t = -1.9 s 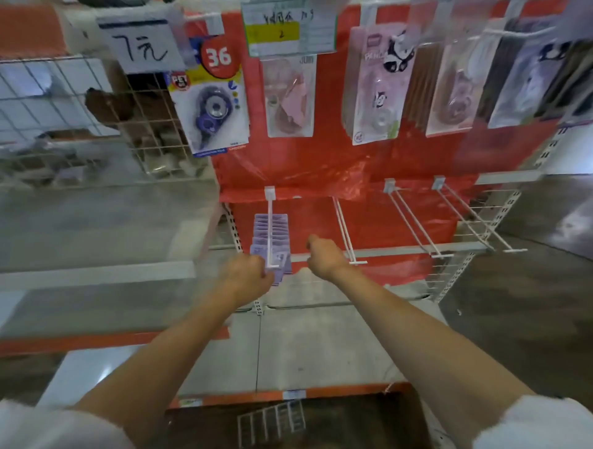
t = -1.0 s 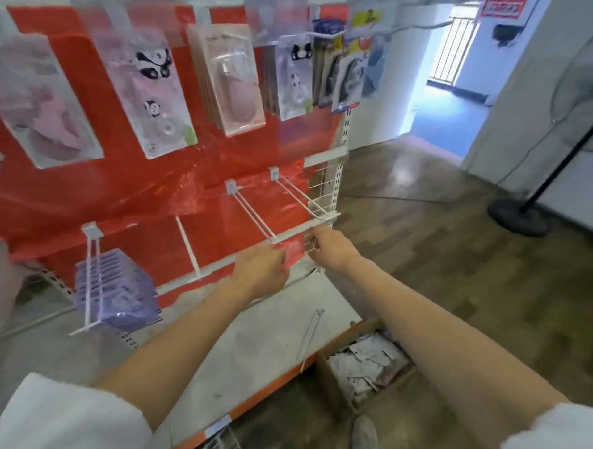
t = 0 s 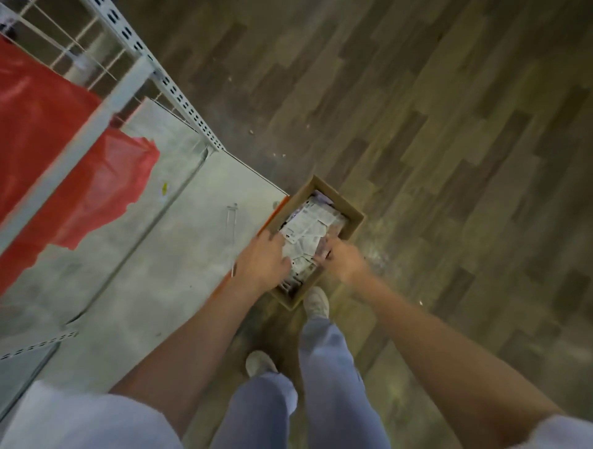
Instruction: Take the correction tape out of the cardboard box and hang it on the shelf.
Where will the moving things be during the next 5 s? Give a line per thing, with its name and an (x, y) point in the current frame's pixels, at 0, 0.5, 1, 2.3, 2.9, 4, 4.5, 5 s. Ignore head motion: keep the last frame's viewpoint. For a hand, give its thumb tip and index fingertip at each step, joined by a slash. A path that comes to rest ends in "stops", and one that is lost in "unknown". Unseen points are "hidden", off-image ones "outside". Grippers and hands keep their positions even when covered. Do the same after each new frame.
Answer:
olive correction tape pack: hidden hidden hidden (249, 248) (62, 398) hidden hidden hidden
left hand: (288, 251)/(282, 237) (279, 245)/(278, 237) (279, 240)/(279, 236) (265, 239)/(264, 228) (81, 388)/(64, 342) unknown
right hand: (318, 259)/(323, 253) (301, 247)/(305, 248) (291, 245)/(297, 246) (302, 223)/(298, 199) (159, 337)/(179, 329) unknown

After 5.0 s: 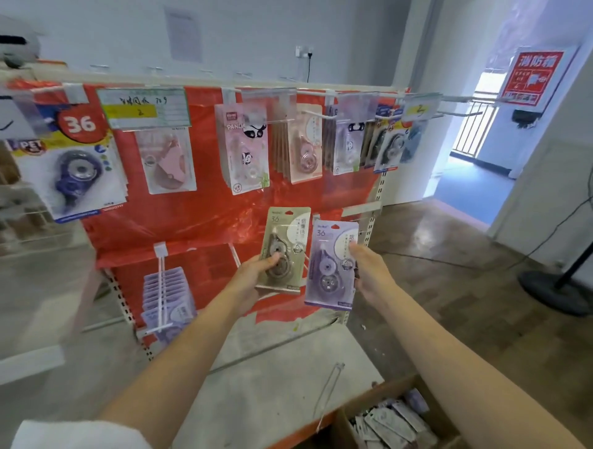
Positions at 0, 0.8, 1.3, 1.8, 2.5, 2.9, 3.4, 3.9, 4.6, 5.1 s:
purple correction tape pack: (332, 264) (217, 316) (195, 360) (188, 355) (204, 322) stops
olive correction tape pack: (284, 249) (183, 288) (117, 316) (116, 322) (144, 311) (219, 267) (339, 243) (310, 290) (271, 325) (260, 324)
left hand: (284, 260)/(286, 256) (183, 300)/(182, 298) (112, 327)/(110, 323) (112, 330)/(110, 323) (140, 324)/(139, 321) (214, 280)/(216, 277) (333, 253)/(333, 260) (296, 318)/(291, 323) (236, 338)/(234, 334) (235, 335)/(233, 332)
right hand: (347, 244)/(334, 250) (218, 326)/(220, 315) (205, 369)/(204, 353) (195, 358)/(201, 347) (226, 313)/(215, 300) (252, 282)/(241, 273) (333, 260)/(349, 245) (315, 309)/(324, 286) (277, 341)/(284, 316) (267, 343)/(273, 325)

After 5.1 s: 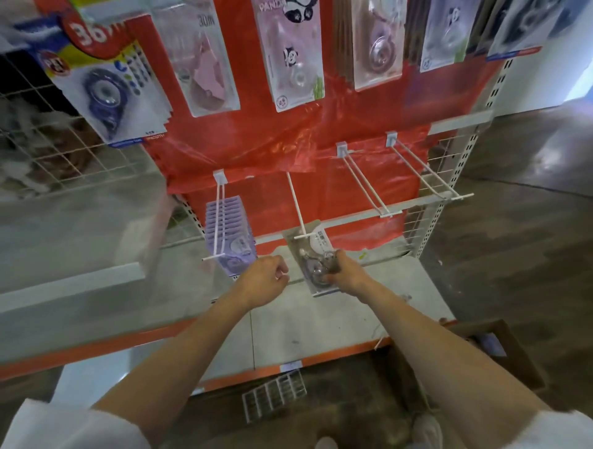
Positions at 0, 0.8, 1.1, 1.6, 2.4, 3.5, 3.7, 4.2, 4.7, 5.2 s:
olive correction tape pack: (314, 258) (301, 214) stops
olive correction tape pack: hidden hidden hidden hidden (491, 342) (457, 357) (462, 356) (494, 345) (501, 329) (458, 289)
olive correction tape pack: hidden hidden hidden hidden hidden (447, 369) (451, 366) (481, 354) (493, 326) (453, 283)
left hand: (286, 269)/(285, 265) (291, 273)/(291, 268) (373, 274)/(371, 272) (477, 311)/(473, 306) (469, 355)/(466, 354) (444, 357)/(443, 357) (449, 354)/(449, 352) (485, 338)/(480, 334) (502, 308)/(496, 307) (457, 275)/(455, 277)
right hand: (320, 279)/(328, 261) (344, 247)/(345, 234) (417, 272)/(418, 260) (526, 327)/(525, 319) (505, 368)/(511, 368) (462, 376)/(459, 365) (462, 375)/(462, 365) (498, 350)/(507, 336) (500, 317)/(506, 309) (465, 285)/(468, 277)

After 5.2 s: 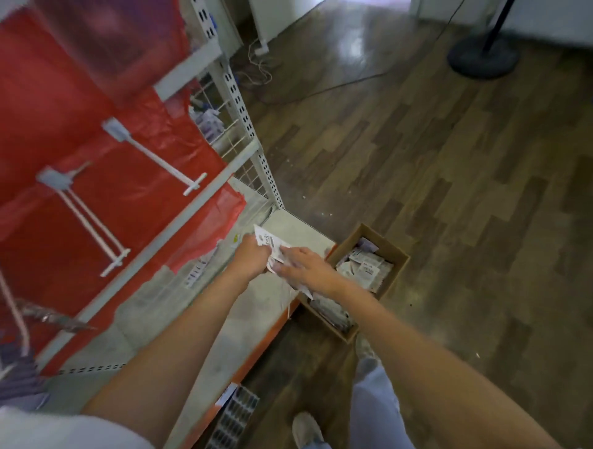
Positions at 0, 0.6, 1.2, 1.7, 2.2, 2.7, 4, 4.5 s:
olive correction tape pack: (283, 260) (240, 261) (128, 240) (118, 325) (115, 346) (107, 340) (55, 316) (55, 316)
olive correction tape pack: (271, 261) (214, 242) (97, 228) outside (16, 343) (3, 359) (133, 283) (135, 331)
left hand: (268, 253)/(271, 252) (189, 263)/(187, 263) (20, 290)/(3, 282) outside outside outside (36, 390)/(44, 386) (16, 427)/(23, 413)
right hand: (275, 263)/(283, 243) (220, 288)/(222, 251) (63, 295)/(97, 270) (91, 376)/(89, 343) (85, 395)/(84, 364) (78, 378)/(111, 360) (60, 352)/(57, 335) (80, 398)/(83, 364)

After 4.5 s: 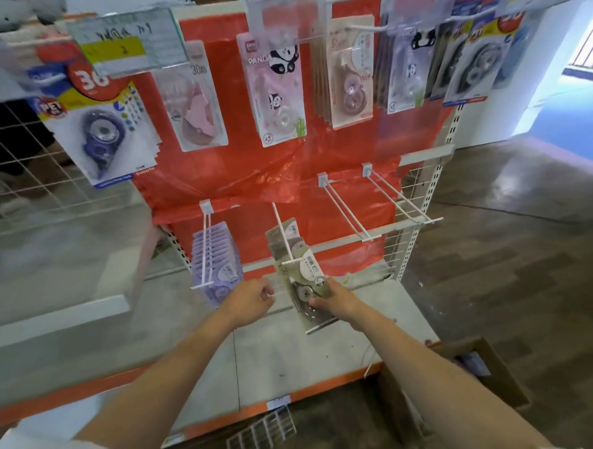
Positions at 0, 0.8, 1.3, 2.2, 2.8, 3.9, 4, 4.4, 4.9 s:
olive correction tape pack: (309, 291) (287, 268) stops
olive correction tape pack: hidden hidden hidden hidden (431, 379) (457, 349) (459, 348) (451, 325) (438, 297)
pink correction tape pack: hidden hidden hidden (488, 368) (452, 391) (490, 354) (487, 350) (463, 334) (473, 290)
left hand: (273, 293)/(271, 289) (317, 298)/(314, 293) (432, 319)/(432, 312) (459, 359)/(454, 355) (426, 386)/(424, 371) (451, 336)/(445, 338) (456, 336)/(448, 337) (445, 316)/(451, 316) (466, 296)/(439, 275)
right hand: (306, 301)/(309, 285) (344, 284)/(344, 277) (480, 319)/(483, 310) (495, 381)/(498, 380) (453, 393)/(475, 385) (498, 358)/(495, 358) (494, 355)/(490, 353) (467, 329)/(466, 339) (475, 279)/(469, 295)

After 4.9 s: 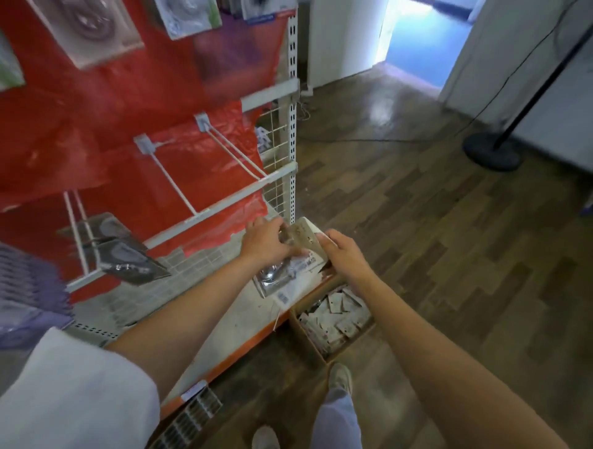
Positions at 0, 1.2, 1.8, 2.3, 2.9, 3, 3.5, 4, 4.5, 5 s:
olive correction tape pack: (289, 259) (145, 277) (111, 326) (112, 289) (149, 292) (161, 298) (138, 306) (138, 300) (130, 281) hidden
pink correction tape pack: (320, 243) (159, 234) (116, 263) (83, 291) (72, 312) (55, 323) (32, 350) (31, 348) (44, 333) (100, 282)
left hand: (312, 251)/(289, 235) (105, 197)/(131, 207) (75, 250)/(82, 239) (22, 285)/(44, 279) (36, 295)/(40, 277) (16, 311)/(22, 291) (1, 334)/(9, 316) (4, 329)/(6, 314) (17, 314)/(19, 301) (73, 261)/(79, 247)
right hand: (317, 232)/(316, 249) (145, 236)/(133, 204) (114, 250)/(101, 275) (99, 276)/(84, 287) (125, 298)/(143, 273) (142, 305)/(157, 279) (122, 315)/(135, 287) (120, 304)/(133, 284) (143, 302)/(160, 291) (182, 270)/(175, 259)

